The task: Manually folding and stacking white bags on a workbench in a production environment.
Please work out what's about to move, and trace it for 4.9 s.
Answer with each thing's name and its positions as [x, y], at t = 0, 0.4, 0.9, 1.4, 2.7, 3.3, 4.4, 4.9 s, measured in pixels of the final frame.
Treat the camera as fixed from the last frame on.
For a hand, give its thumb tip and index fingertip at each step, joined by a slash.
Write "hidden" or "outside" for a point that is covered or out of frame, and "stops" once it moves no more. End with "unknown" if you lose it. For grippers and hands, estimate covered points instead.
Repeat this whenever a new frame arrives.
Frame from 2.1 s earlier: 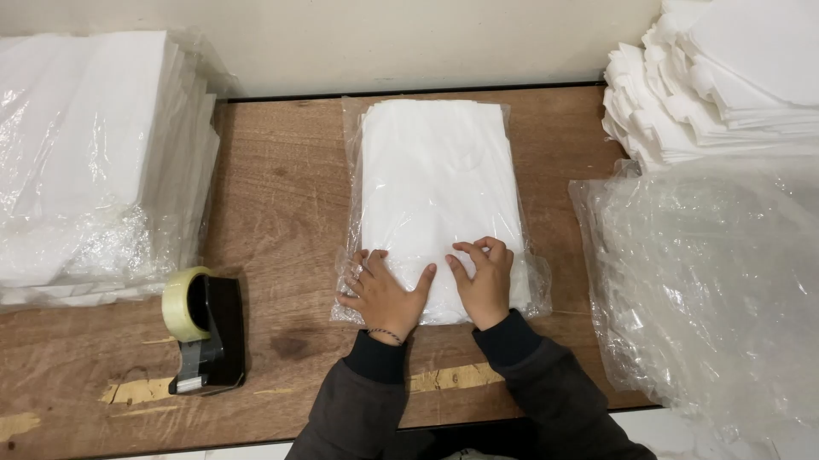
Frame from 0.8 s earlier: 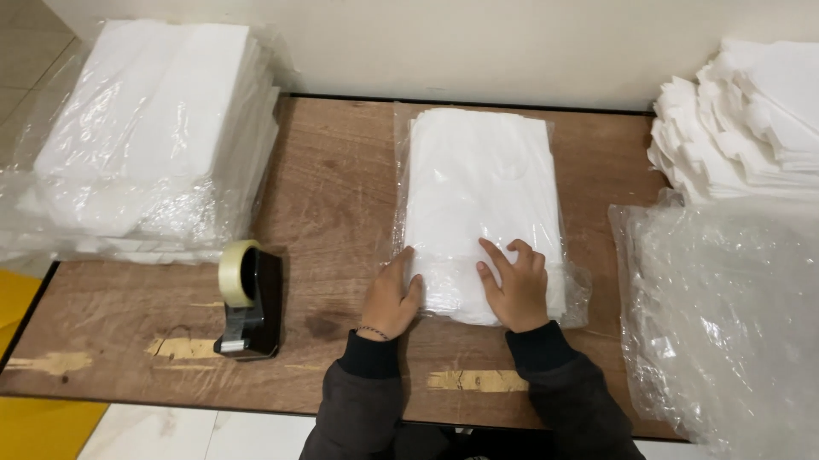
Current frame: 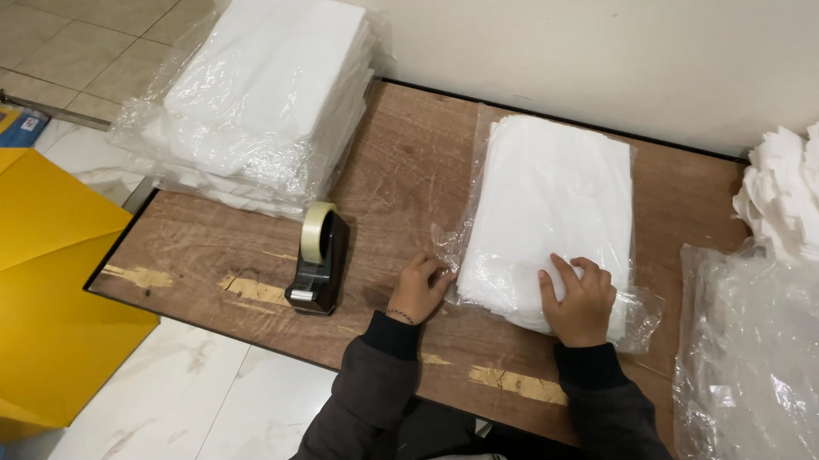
plastic-wrapped pack of white bags: [553, 224] [549, 232] [542, 233] [537, 231] stops
strip of clear tape: hidden hidden hidden hidden hidden [291, 288] [299, 304] [305, 306]
right hand: [543, 274]/[554, 260] [466, 267]/[467, 257] [300, 271]/[311, 279] [300, 267]/[296, 274] [298, 266]/[291, 271] [295, 283]/[282, 292] [294, 305]/[291, 312] [302, 308]/[303, 315]

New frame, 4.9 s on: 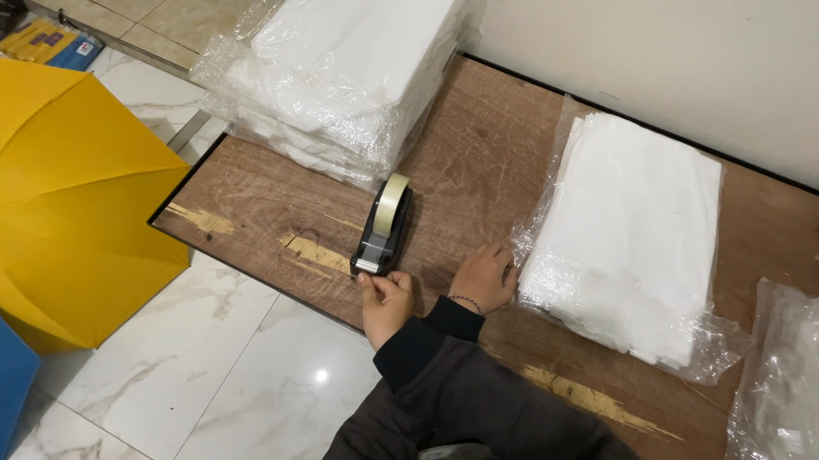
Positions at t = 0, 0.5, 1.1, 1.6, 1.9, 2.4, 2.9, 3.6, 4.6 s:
strip of clear tape: [366, 275] [483, 237] [551, 256] [553, 251] [554, 250] hidden hidden hidden hidden
left hand: [514, 269]/[508, 272] [508, 260]/[500, 258] [513, 267]/[518, 260] [514, 269]/[518, 263] [514, 269]/[518, 263] [514, 269]/[518, 263] [512, 268]/[516, 264] [533, 279]/[511, 269] [526, 276]/[508, 266]
right hand: [364, 277]/[362, 283] [479, 241]/[472, 242] [556, 252]/[545, 252] [555, 250]/[548, 248] [553, 254]/[552, 246] [566, 246]/[620, 241] [611, 249]/[631, 243] [391, 273]/[395, 266] [372, 236]/[365, 244]

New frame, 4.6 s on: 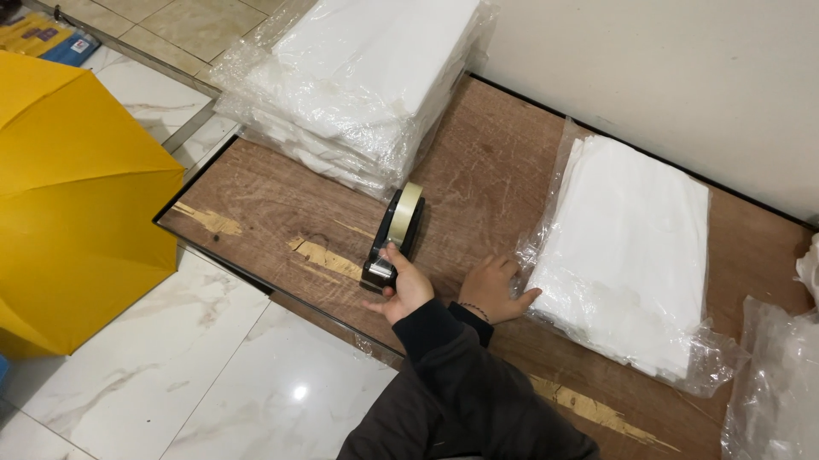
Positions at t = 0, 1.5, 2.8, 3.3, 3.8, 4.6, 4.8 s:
strip of clear tape: hidden hidden [375, 275] [368, 291] [370, 285] [370, 299] [375, 321]
right hand: [388, 243]/[378, 252] [396, 258]/[379, 261] [368, 271]/[365, 283] [366, 278]/[364, 289] [367, 278]/[364, 291] [369, 295]/[370, 304] [373, 308]/[372, 321]

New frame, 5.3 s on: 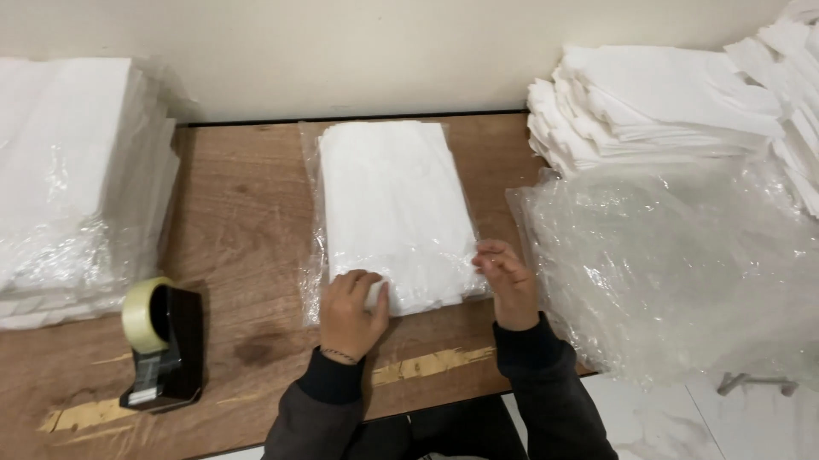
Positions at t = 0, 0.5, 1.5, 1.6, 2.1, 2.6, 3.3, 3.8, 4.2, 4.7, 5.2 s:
strip of clear tape: [477, 261] [492, 243] [473, 243] [472, 243] [473, 244] [472, 245] [476, 240] [474, 238] hidden hidden hidden
left hand: [386, 286]/[383, 279] [486, 265]/[485, 252] [468, 249]/[472, 253] [472, 250]/[472, 253] [474, 250]/[468, 252] [472, 253]/[466, 254] [472, 252]/[470, 243] [474, 251]/[471, 241] [453, 230]/[459, 218] [348, 273]/[318, 274] [361, 250]/[329, 263]
right hand: [486, 260]/[474, 264] [519, 228]/[506, 233] [485, 237]/[474, 240] [482, 238]/[474, 240] [476, 242]/[470, 242] [470, 240]/[482, 230] [475, 240]/[487, 246] [475, 252]/[473, 239] [474, 261]/[478, 238] [480, 245]/[485, 239] [462, 220]/[473, 243]

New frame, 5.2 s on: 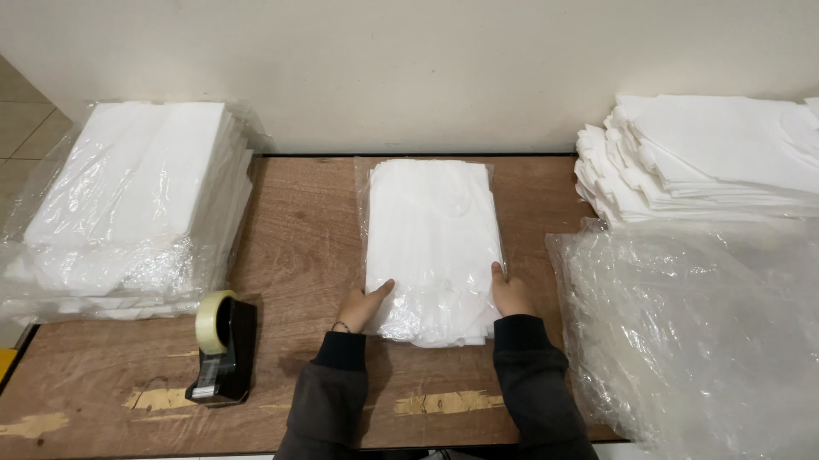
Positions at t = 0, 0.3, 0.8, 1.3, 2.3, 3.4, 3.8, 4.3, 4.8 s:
plastic-wrapped pack of white bags: [433, 250] [431, 247] [414, 234] [219, 151] [120, 180] [99, 170] stops
left hand: [395, 283]/[366, 290] [389, 271]/[362, 275] [365, 264]/[353, 267] [129, 208]/[127, 202] [3, 243]/[30, 232] [31, 160]/[38, 162] [322, 82]/[323, 88] [633, 135]/[632, 132] [697, 182]/[690, 181]
right hand: [494, 264]/[505, 285] [496, 263]/[500, 284] [469, 245]/[471, 253] [286, 181]/[293, 190] [133, 203]/[184, 211] [225, 160]/[242, 189] [501, 116]/[503, 133] [737, 191]/[728, 201] [749, 186]/[731, 200]

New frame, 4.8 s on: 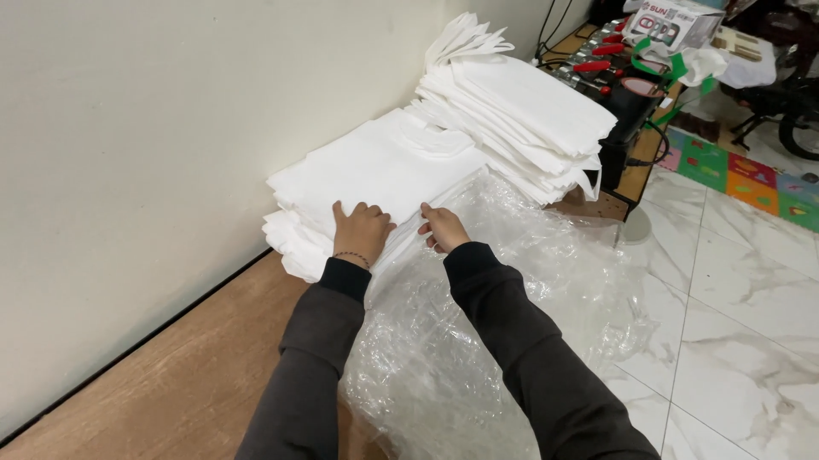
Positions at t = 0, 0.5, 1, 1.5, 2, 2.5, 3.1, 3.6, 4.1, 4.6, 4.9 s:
bunch of white tote bags: [377, 166] [384, 187] [355, 254] outside outside outside outside outside outside stops
left hand: [391, 224]/[386, 222] [390, 219]/[380, 217] [291, 294]/[266, 271] outside outside outside outside outside outside [254, 253]/[245, 252] [375, 216]/[364, 206]
right hand: [425, 206]/[423, 218] [426, 218]/[447, 213] [420, 273]/[425, 242] [289, 456]/[280, 408] outside/[227, 457] outside/[236, 457] outside/[244, 459] outside [230, 383]/[244, 365] [394, 209]/[395, 209] [434, 209]/[435, 212]

